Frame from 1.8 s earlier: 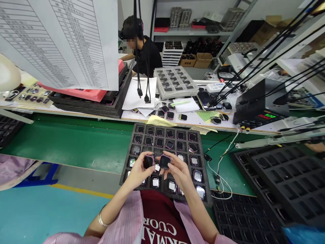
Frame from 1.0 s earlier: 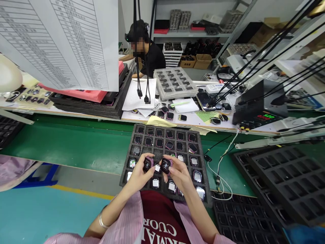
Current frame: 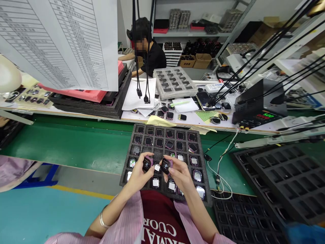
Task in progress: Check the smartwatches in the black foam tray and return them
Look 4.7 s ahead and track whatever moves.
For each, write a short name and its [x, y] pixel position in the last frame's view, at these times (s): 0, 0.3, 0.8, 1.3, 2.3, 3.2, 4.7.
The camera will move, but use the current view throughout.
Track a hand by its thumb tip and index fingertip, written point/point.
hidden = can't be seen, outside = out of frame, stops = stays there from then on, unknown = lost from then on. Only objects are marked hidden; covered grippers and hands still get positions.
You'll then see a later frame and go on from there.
purple smartwatch: [147, 164] [146, 164] [143, 167] [148, 163] [150, 165] [146, 159] [130, 157]
purple smartwatch: [166, 165] [167, 165] [171, 169] [165, 165] [169, 165] [158, 153] hidden
purple smartwatch: [136, 150] [136, 150] [136, 150] [136, 150] [136, 150] [136, 150] [145, 158]
left hand: [152, 166]/[153, 155] [151, 166]/[152, 155] [150, 168]/[149, 157] [154, 168]/[151, 153] [152, 166]/[153, 155] [151, 161]/[148, 150] [137, 157]/[134, 148]
right hand: [169, 168]/[164, 156] [170, 168]/[166, 156] [176, 173]/[171, 160] [168, 166]/[163, 155] [168, 165]/[165, 154] [155, 156]/[155, 147] [149, 158]/[146, 147]

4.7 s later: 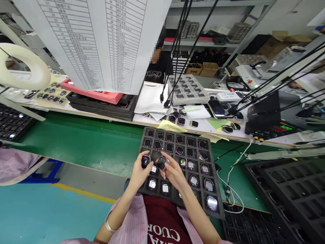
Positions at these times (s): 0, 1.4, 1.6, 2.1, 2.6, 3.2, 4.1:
purple smartwatch: [145, 161] [151, 164] [150, 163] [149, 164] [148, 164] [150, 164] [150, 167]
purple smartwatch: [161, 163] [166, 164] stops
left hand: [152, 161]/[149, 152] [157, 166]/[157, 158] [157, 166]/[156, 156] [156, 165]/[154, 155] [155, 166]/[153, 156] [151, 164]/[153, 154] [156, 169]/[156, 160]
right hand: [165, 164]/[161, 152] [169, 163]/[163, 155] [169, 164]/[163, 155] [171, 164]/[164, 155] [173, 167]/[165, 156] [170, 166]/[166, 151] [170, 168]/[166, 154]

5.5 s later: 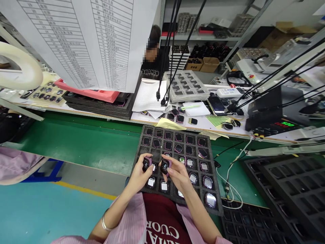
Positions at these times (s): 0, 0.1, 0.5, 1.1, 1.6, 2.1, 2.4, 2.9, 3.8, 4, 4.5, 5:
purple smartwatch: [146, 164] [147, 164] [145, 164] [145, 164] [149, 165] [150, 165] [149, 165] [145, 162] [141, 157] [143, 158] [144, 164] [145, 164]
purple smartwatch: [165, 165] [165, 166] [167, 165] [164, 167] [167, 167] [168, 168] [167, 167] [157, 153] stops
purple smartwatch: [157, 143] [157, 143] [157, 143] [157, 143] [157, 143] [157, 143] [157, 143] [157, 143] [162, 147] [162, 156] [163, 163] [163, 164]
left hand: [152, 166]/[151, 156] [152, 166]/[152, 156] [150, 166]/[150, 157] [152, 166]/[150, 156] [149, 166]/[151, 155] [151, 167]/[152, 156] [151, 165]/[152, 156] [147, 158]/[149, 153] [149, 157]/[145, 149] [151, 159]/[148, 150] [151, 166]/[150, 155] [150, 166]/[151, 156]
right hand: [167, 168]/[162, 155] [167, 169]/[163, 156] [170, 169]/[165, 156] [168, 168]/[161, 154] [168, 166]/[165, 152] [168, 168]/[165, 153] [171, 165]/[165, 154] [155, 158]/[154, 148] [160, 147]/[158, 143] [165, 155]/[160, 146] [168, 163]/[160, 153] [167, 163]/[160, 154]

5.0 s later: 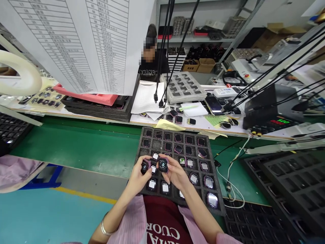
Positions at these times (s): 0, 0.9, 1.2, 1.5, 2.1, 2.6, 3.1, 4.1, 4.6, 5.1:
purple smartwatch: [162, 165] [164, 165] [168, 167] [169, 169] [166, 167] [166, 165] [165, 168] [167, 170] [176, 168] [174, 169]
left hand: [150, 168]/[151, 158] [152, 167]/[150, 157] [147, 166]/[145, 154] [149, 168]/[147, 155] [147, 167]/[150, 157] [153, 171]/[151, 157] [153, 171]/[152, 158] [152, 171]/[152, 160] [150, 171]/[150, 161] [150, 171]/[150, 162]
right hand: [167, 164]/[160, 155] [167, 164]/[160, 154] [173, 167]/[165, 157] [174, 169]/[165, 155] [167, 169]/[162, 153] [169, 169]/[165, 152] [168, 170]/[163, 157] [170, 172]/[164, 159] [180, 168]/[175, 156] [179, 172]/[173, 159]

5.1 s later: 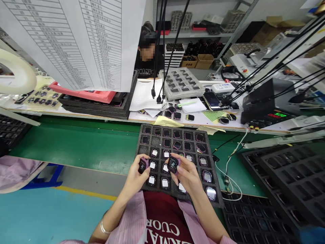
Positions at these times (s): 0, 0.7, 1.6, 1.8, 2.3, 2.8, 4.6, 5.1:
purple smartwatch: [143, 165] [148, 164] [150, 165] [149, 164] [147, 162] [143, 153] [149, 164] [149, 156]
purple smartwatch: [173, 164] [165, 164] [168, 165] [168, 165] [159, 147] [156, 142] stops
purple smartwatch: [167, 143] [167, 143] [167, 143] [167, 143] [166, 142] [166, 142] [169, 163] [168, 162]
left hand: [149, 167]/[149, 158] [152, 166]/[151, 153] [152, 167]/[153, 155] [153, 165]/[153, 155] [147, 158]/[150, 153] [148, 155]/[144, 147] [155, 166]/[154, 158] [156, 161]/[154, 148]
right hand: [178, 166]/[172, 154] [167, 167]/[163, 154] [167, 165]/[164, 153] [173, 163]/[165, 155] [156, 150]/[157, 142] [164, 141]/[165, 141] [174, 162]/[166, 153] unknown

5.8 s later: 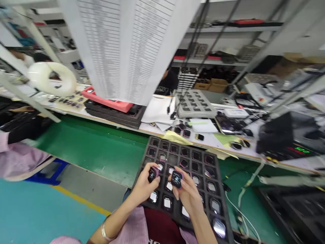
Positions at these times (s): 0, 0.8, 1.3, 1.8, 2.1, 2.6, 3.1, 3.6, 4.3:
purple smartwatch: [153, 174] [157, 177] [158, 177] [156, 173] [154, 171] [155, 170] [155, 175] [157, 179] [159, 180]
purple smartwatch: [177, 178] [180, 179] [183, 178] [176, 168] [174, 158] stops
purple smartwatch: [184, 163] [184, 163] [184, 163] [184, 163] [184, 162] [183, 161] [178, 176] [177, 181] [177, 182]
left hand: [158, 178]/[159, 167] [156, 177]/[159, 167] [159, 178]/[161, 169] [161, 177]/[159, 165] [159, 175]/[157, 164] [160, 172]/[158, 164] [161, 178]/[160, 167] [163, 182]/[162, 170] [163, 182]/[163, 171]
right hand: [181, 179]/[176, 167] [176, 184]/[174, 168] [178, 183]/[176, 167] [168, 173]/[171, 160] [172, 163]/[173, 154] [178, 158]/[180, 160] [181, 177]/[176, 164] [182, 182]/[175, 169] [180, 183]/[175, 171]

